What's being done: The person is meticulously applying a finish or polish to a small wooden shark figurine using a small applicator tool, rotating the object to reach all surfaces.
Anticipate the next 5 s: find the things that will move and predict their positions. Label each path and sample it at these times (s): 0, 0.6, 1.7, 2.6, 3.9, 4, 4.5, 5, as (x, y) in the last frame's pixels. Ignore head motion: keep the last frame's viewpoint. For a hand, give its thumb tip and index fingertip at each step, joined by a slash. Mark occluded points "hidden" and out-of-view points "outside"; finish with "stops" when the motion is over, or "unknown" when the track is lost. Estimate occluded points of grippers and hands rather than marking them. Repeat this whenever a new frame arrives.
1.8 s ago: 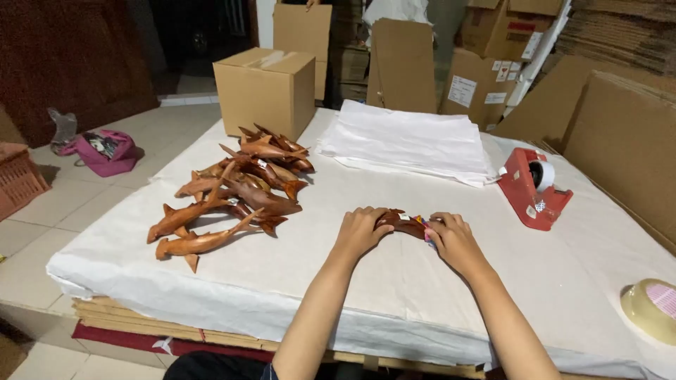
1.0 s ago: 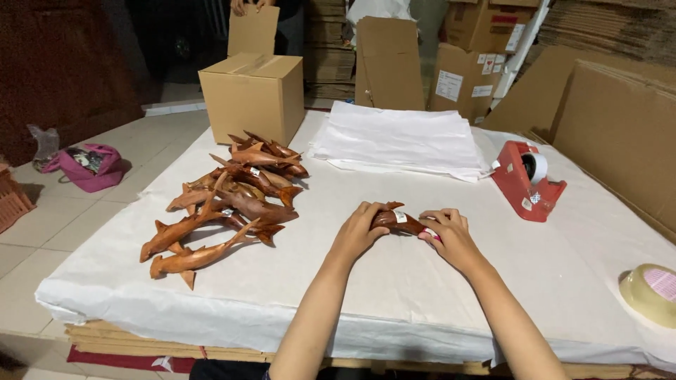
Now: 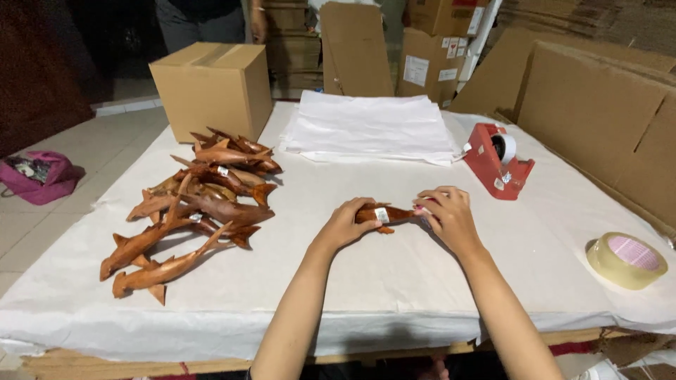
dark wooden whale figurine: (382, 215) (381, 215) (389, 206) (384, 215) (397, 211) (396, 208) (379, 206) (384, 206)
small pink patterned polishing cloth: (420, 211) (436, 210) (447, 207) (417, 214) (431, 207) (433, 205) (455, 199) (416, 217)
left hand: (382, 225)/(377, 204) (376, 226)/(370, 204) (380, 204)/(373, 183) (384, 210)/(362, 188) (387, 223)/(383, 203) (386, 221)/(383, 203) (359, 218)/(359, 189) (371, 212)/(389, 202)
right hand: (416, 210)/(416, 204) (424, 208)/(425, 201) (446, 195)/(440, 189) (415, 214)/(412, 215) (428, 208)/(427, 202) (432, 211)/(429, 202) (453, 196)/(451, 193) (410, 221)/(406, 210)

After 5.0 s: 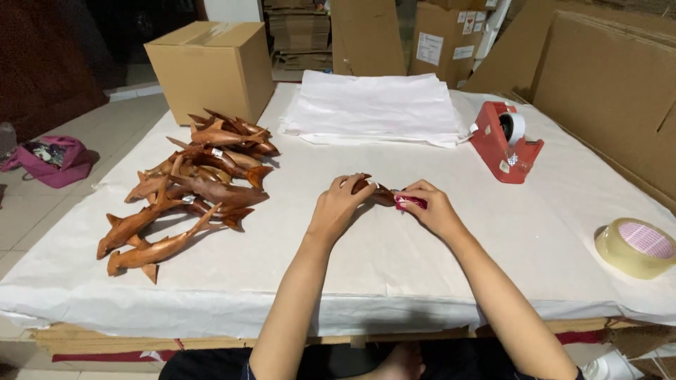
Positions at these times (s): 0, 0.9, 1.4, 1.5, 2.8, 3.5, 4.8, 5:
dark wooden whale figurine: (372, 190) (375, 197) (378, 195) (381, 192) (400, 195) (395, 205) (376, 198) (363, 200)
small pink patterned polishing cloth: (408, 202) (431, 193) (437, 196) (443, 190) (441, 193) (426, 195) (413, 198) (409, 202)
left hand: (359, 197)/(376, 186) (367, 204)/(374, 180) (366, 201)/(375, 177) (365, 199)/(374, 175) (385, 212)/(379, 209) (386, 215)/(394, 205) (361, 190)/(358, 176) (358, 187)/(327, 164)
right hand: (401, 206)/(397, 195) (431, 191)/(432, 184) (439, 201)/(436, 195) (446, 189)/(444, 179) (443, 191)/(437, 182) (425, 200)/(426, 193) (411, 199)/(408, 192) (403, 203)/(403, 192)

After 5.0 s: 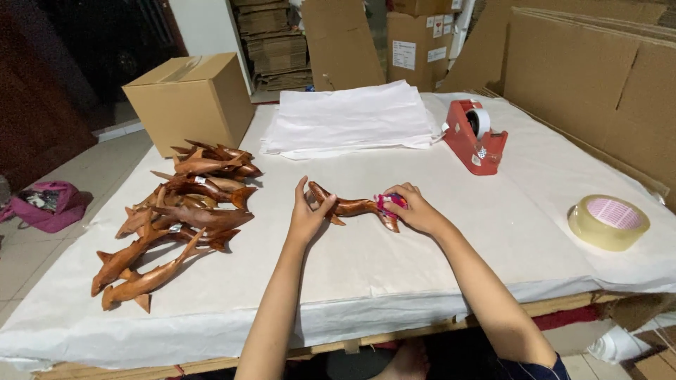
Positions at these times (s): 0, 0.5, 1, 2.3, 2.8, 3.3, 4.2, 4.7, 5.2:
dark wooden whale figurine: (344, 207) (346, 186) (347, 185) (350, 188) (350, 190) (357, 190) (387, 192) (379, 200) (362, 195)
small pink patterned polishing cloth: (390, 204) (416, 182) (399, 189) (413, 194) (430, 183) (384, 188) (359, 209) (401, 176) (385, 194)
left hand: (337, 196)/(306, 177) (340, 189)/(322, 170) (346, 194)/(334, 176) (335, 193)/(322, 182) (343, 201)/(336, 185) (357, 208)/(352, 191) (367, 217)/(363, 189) (367, 217)/(367, 191) (370, 209)/(359, 179)
right hand: (383, 205)/(383, 195) (414, 180)/(415, 172) (398, 190)/(395, 184) (410, 185)/(406, 190) (423, 179)/(431, 168) (385, 194)/(381, 179) (363, 214)/(355, 211) (408, 177)/(405, 169) (392, 196)/(385, 191)

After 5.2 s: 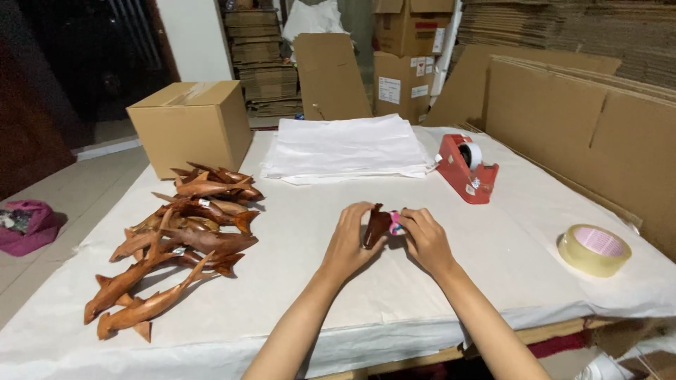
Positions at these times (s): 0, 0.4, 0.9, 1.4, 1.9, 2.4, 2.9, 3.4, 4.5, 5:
dark wooden whale figurine: (377, 224) (378, 222) (359, 227) (373, 239) (378, 236) (377, 230) (371, 229) (367, 227) (372, 234) (366, 235)
small pink patterned polishing cloth: (395, 223) (398, 227) (422, 209) (389, 222) (394, 223) (388, 241) (376, 239) (369, 245) (399, 229) (400, 227)
left hand: (384, 238)/(374, 208) (369, 236)/(373, 208) (363, 230)/(355, 223) (377, 253)/(379, 225) (379, 254)/(378, 225) (365, 251)/(366, 224) (358, 250)/(358, 231) (359, 250)/(355, 229) (365, 241)/(350, 211) (369, 247)/(341, 205)
right hand: (403, 225)/(396, 220) (402, 227)/(399, 227) (419, 213)/(421, 205) (395, 231)/(386, 221) (399, 231)/(392, 223) (388, 247)/(382, 237) (384, 246)/(379, 241) (372, 253)/(368, 249) (404, 231)/(398, 222) (395, 231)/(399, 227)

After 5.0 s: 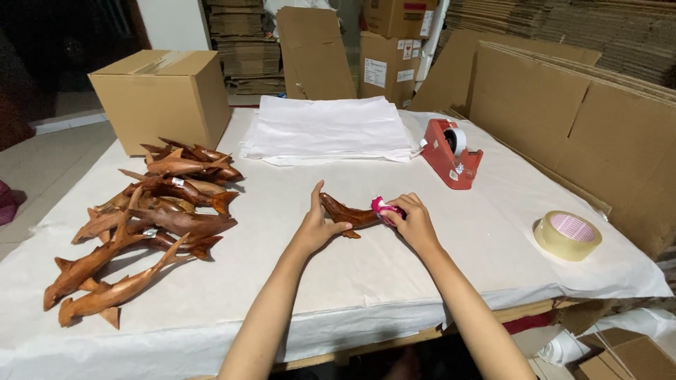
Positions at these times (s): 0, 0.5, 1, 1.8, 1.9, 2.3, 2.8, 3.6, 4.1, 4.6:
dark wooden whale figurine: (351, 216) (349, 204) (347, 191) (342, 202) (333, 205) (336, 209) (342, 204) (330, 204) (326, 207) (323, 206)
small pink patterned polishing cloth: (384, 209) (361, 206) (325, 198) (376, 173) (344, 189) (333, 207) (358, 184) (345, 204) (350, 200) (341, 203)
left hand: (354, 228)/(327, 186) (355, 225)/(330, 181) (333, 216)/(325, 186) (334, 216)/(334, 194) (331, 216)/(331, 193) (349, 221)/(335, 196) (338, 219)/(331, 190) (332, 216)/(329, 192) (327, 219)/(321, 197) (325, 214)/(319, 196)
right hand: (380, 213)/(384, 209) (365, 211)/(360, 199) (328, 203)/(321, 189) (379, 174)/(377, 166) (349, 190)/(345, 182) (337, 213)/(327, 207) (357, 188)/(352, 183) (357, 206)/(347, 200) (352, 212)/(344, 184) (345, 209)/(334, 195)

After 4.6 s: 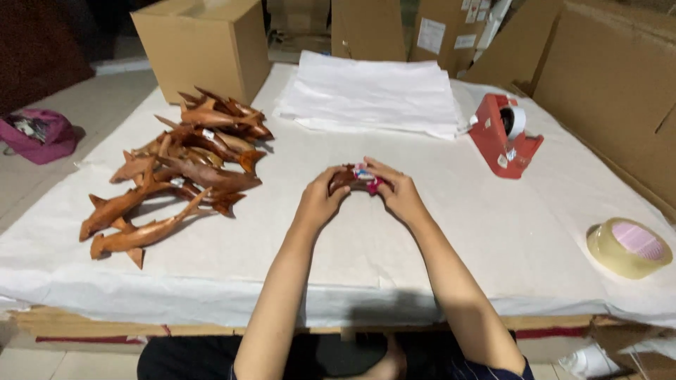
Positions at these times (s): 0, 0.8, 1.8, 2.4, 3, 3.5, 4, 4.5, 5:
dark wooden whale figurine: (349, 178) (358, 180) (356, 176) (360, 170) (365, 175) (349, 171) (355, 172) (330, 184) (350, 197)
small pink patterned polishing cloth: (369, 177) (379, 176) (389, 182) (386, 165) (392, 167) (348, 173) (374, 166) (397, 157) (375, 163)
left hand: (349, 187)/(347, 167) (352, 185)/(348, 168) (354, 187)/(350, 169) (359, 183)/(350, 153) (361, 190)/(354, 158) (355, 185)/(347, 158) (365, 189)/(353, 160) (317, 148)/(321, 150) (346, 153)/(357, 175)
right hand: (373, 185)/(362, 169) (369, 180)/(372, 172) (386, 188)/(380, 177) (383, 168)/(383, 159) (392, 175)/(387, 166) (358, 180)/(345, 176) (380, 169)/(370, 159) (401, 162)/(402, 151) (372, 165)/(368, 165)

